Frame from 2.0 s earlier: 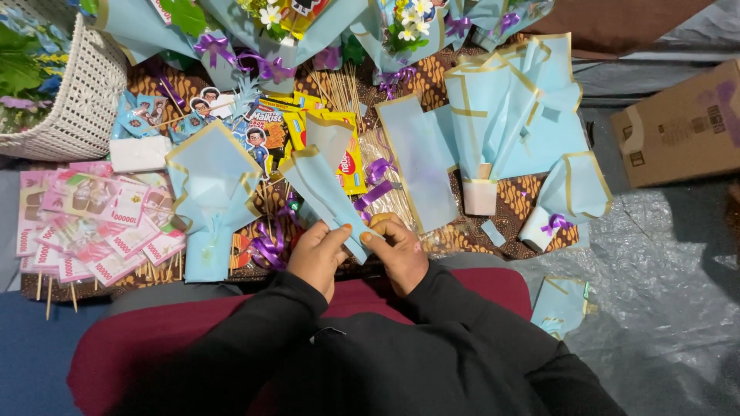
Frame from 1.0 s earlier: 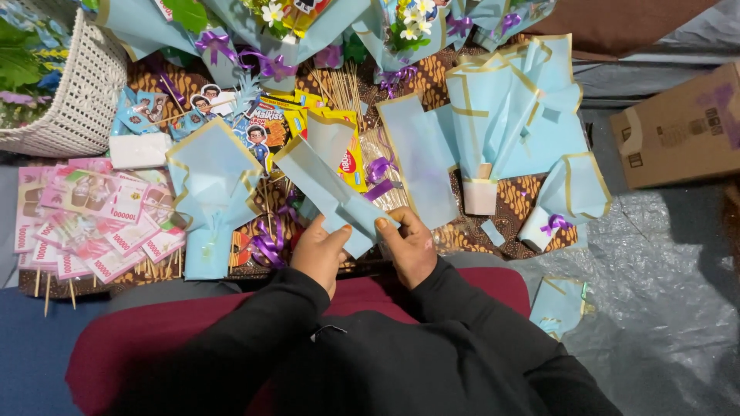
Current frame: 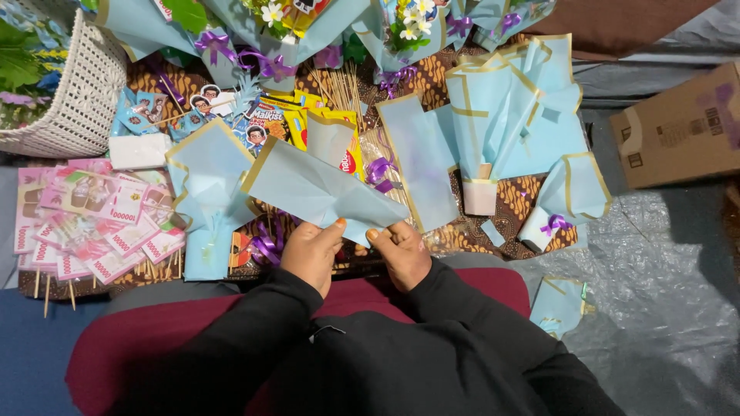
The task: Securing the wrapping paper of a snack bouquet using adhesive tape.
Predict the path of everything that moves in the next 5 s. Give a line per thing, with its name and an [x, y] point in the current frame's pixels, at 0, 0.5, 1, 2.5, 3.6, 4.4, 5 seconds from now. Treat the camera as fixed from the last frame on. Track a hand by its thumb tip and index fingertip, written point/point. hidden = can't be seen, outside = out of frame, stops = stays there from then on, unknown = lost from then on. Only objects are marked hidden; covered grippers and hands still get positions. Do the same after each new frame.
light blue gold-edged wrapping sheet: [318, 191] [321, 224] [325, 218] [321, 195] [323, 197] [313, 195] [317, 192]
left hand: [358, 209]/[355, 219] [335, 209]/[328, 213] [286, 200]/[304, 192] [362, 218]/[360, 214] [356, 233]/[353, 202] [352, 220]/[341, 208] [348, 219]/[345, 206]
right hand: [371, 231]/[370, 226] [375, 240]/[370, 237] [384, 235]/[378, 226] [373, 231]/[375, 233] [370, 230]/[367, 223] [361, 239]/[366, 242] [351, 249]/[361, 251]

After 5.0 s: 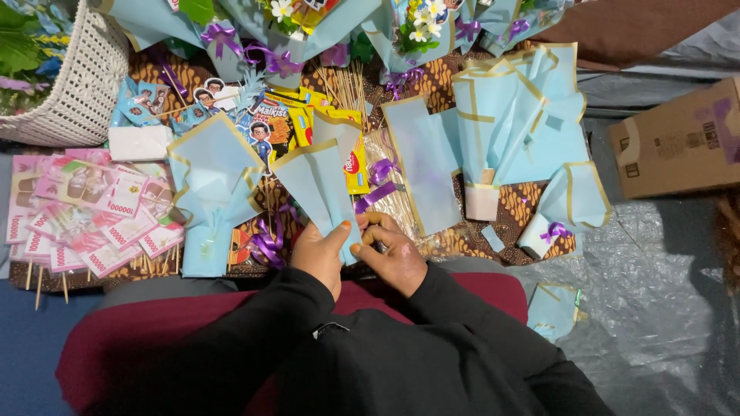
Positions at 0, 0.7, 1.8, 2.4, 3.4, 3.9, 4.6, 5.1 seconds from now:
light blue gold-edged wrapping sheet: [320, 191] [325, 191] [331, 191] [334, 202] [416, 149] [409, 155] [414, 160] [419, 165]
foam bouquet base wrapped in blue paper: [336, 134] [336, 134] [336, 134] [336, 134] [326, 186] [368, 233] [382, 243] [383, 243]
left hand: [352, 220]/[348, 206] [353, 220]/[350, 207] [358, 212]/[370, 212] [315, 158]/[322, 149] [331, 212]/[310, 195] [362, 245]/[348, 231] [364, 259]/[373, 223] [369, 258]/[377, 212]
right hand: [352, 250]/[363, 252] [352, 249]/[365, 253] [349, 263]/[356, 261] [353, 260]/[349, 256] [394, 210]/[393, 217] [375, 223]/[372, 221] [382, 236]/[379, 226] [382, 240]/[380, 230]

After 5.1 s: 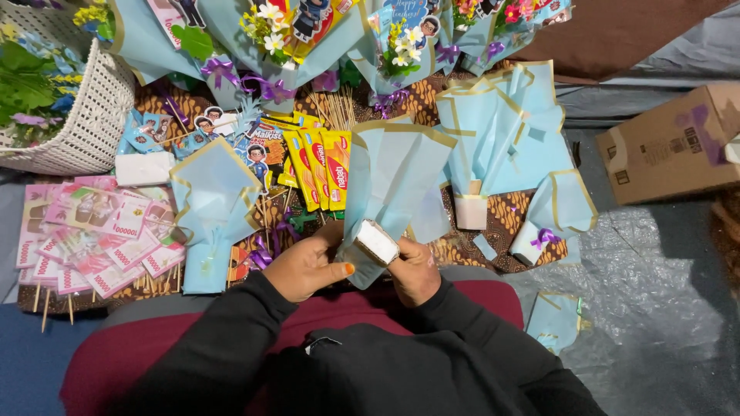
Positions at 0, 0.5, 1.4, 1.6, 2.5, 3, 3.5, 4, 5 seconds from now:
light blue gold-edged wrapping sheet: [405, 177] [404, 175] [410, 224] [440, 322] [424, 356] [374, 198] [372, 177] [395, 171] [423, 185]
foam bouquet base wrapped in blue paper: [369, 247] [373, 254] [367, 275] [382, 304] [371, 339] [357, 261] [356, 242] stops
left hand: [360, 266]/[367, 222] [357, 269]/[362, 230] [370, 280]/[375, 254] [364, 282]/[382, 260] [359, 301]/[399, 283] [361, 280]/[353, 265] [346, 272]/[326, 250] [353, 251]/[334, 222] [343, 244]/[348, 220]
right hand: [374, 250]/[372, 241] [371, 254]/[373, 255] [370, 258]/[369, 246] [388, 288]/[381, 263] [397, 291]/[384, 276] [365, 260]/[352, 241] [359, 266]/[361, 226] [356, 257]/[367, 227] [390, 226]/[394, 250]

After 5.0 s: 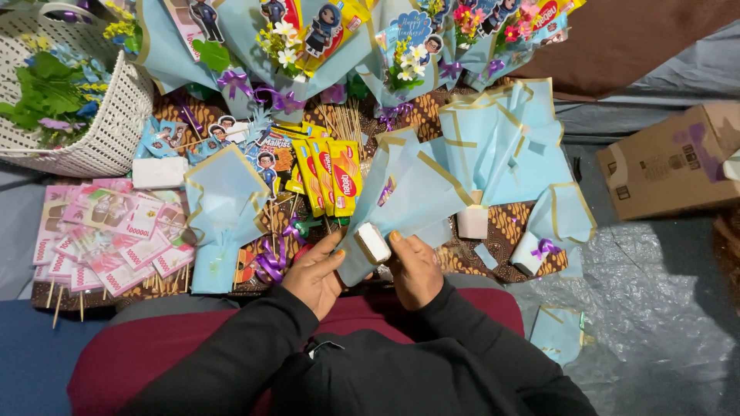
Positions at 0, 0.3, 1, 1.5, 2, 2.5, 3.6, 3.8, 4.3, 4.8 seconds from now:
light blue gold-edged wrapping sheet: [425, 194] [421, 193] [411, 210] [404, 190] [423, 176] [413, 181] [426, 196] [412, 189] [350, 170] [198, 148]
foam bouquet base wrapped in blue paper: [364, 247] [362, 248] [349, 252] [359, 240] [381, 242] [397, 262] [388, 269] [383, 264] [342, 240] [244, 212]
left hand: [348, 250]/[353, 227] [346, 252]/[359, 230] [337, 240]/[347, 226] [332, 234]/[340, 220] [364, 248]/[357, 217] [350, 288]/[355, 247] [368, 291]/[342, 299] [380, 282]/[341, 296] [334, 260]/[314, 276] [248, 233]/[246, 222]
right hand: [394, 233]/[397, 257] [397, 236]/[391, 252] [370, 237]/[364, 247] [361, 267]/[379, 209] [372, 267]/[390, 211] [428, 262]/[392, 227] [396, 299]/[390, 235] [388, 290]/[382, 226] [400, 266]/[382, 209] [387, 225]/[387, 208]

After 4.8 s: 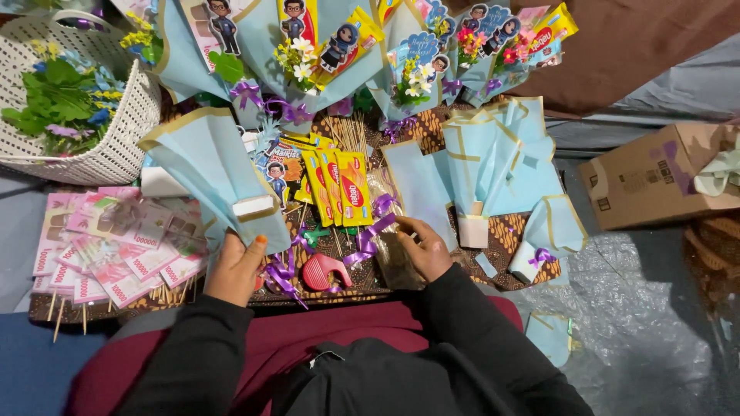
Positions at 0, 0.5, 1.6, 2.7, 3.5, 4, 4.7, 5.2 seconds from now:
light blue gold-edged wrapping sheet: [214, 156] [293, 181] [254, 175] [180, 130] [259, 129] [280, 138] [256, 146] [267, 142]
foam bouquet base wrapped in blue paper: [257, 220] [308, 233] [301, 215] [253, 187] [301, 185] [326, 203] [307, 203] [317, 208]
red tape dispenser: [325, 272] [316, 276] [317, 276] [308, 266] [324, 251] hidden hidden hidden
piece of clear adhesive tape: hidden hidden hidden hidden [368, 244] [355, 254] [358, 252] [362, 256]
left hand: [262, 241]/[258, 230] [305, 251]/[297, 256] [308, 229]/[305, 258] [255, 209]/[249, 192] [301, 203]/[286, 189] [325, 217]/[319, 204] [302, 215]/[305, 204] [317, 224]/[310, 209]
right hand: [395, 234]/[395, 218] [338, 284]/[350, 270] [324, 287]/[323, 269] [334, 285]/[339, 285] [374, 240]/[374, 238] [362, 260]/[359, 257] [365, 267]/[368, 233] [369, 257]/[369, 262]

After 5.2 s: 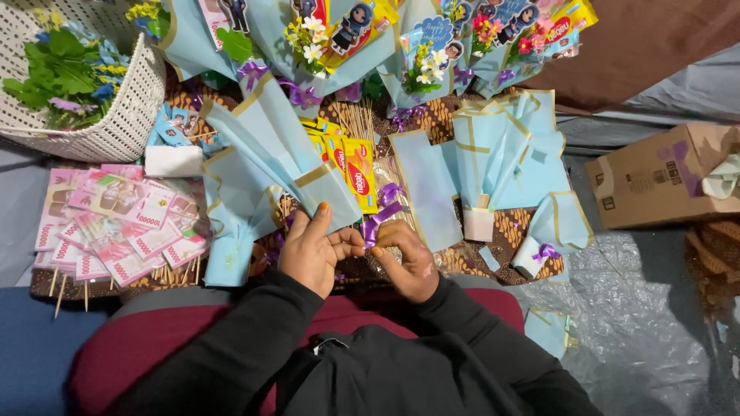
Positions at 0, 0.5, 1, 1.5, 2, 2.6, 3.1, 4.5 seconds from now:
light blue gold-edged wrapping sheet: [275, 127] [408, 322] [428, 339] [431, 342] [428, 344] [435, 345] [438, 344] [300, 127]
foam bouquet base wrapped in blue paper: [325, 196] [348, 241] [371, 246] [375, 248] [373, 253] [382, 257] [389, 252] [299, 189]
piece of clear adhesive tape: [369, 246] [426, 225] [405, 239] [397, 243] [383, 251] [388, 254] hidden hidden
left hand: [324, 213]/[317, 197] [330, 244]/[349, 234] [357, 268]/[379, 246] [361, 273]/[384, 248] [363, 269]/[386, 247] [374, 272]/[396, 252] [378, 281]/[402, 259] [295, 210]/[272, 190]
right hand: [376, 248]/[376, 253] [438, 229]/[437, 233] [416, 245]/[415, 250] [402, 247]/[405, 252] [385, 256]/[401, 255] [391, 258]/[408, 255] [401, 264]/[389, 261] [394, 228]/[394, 216]

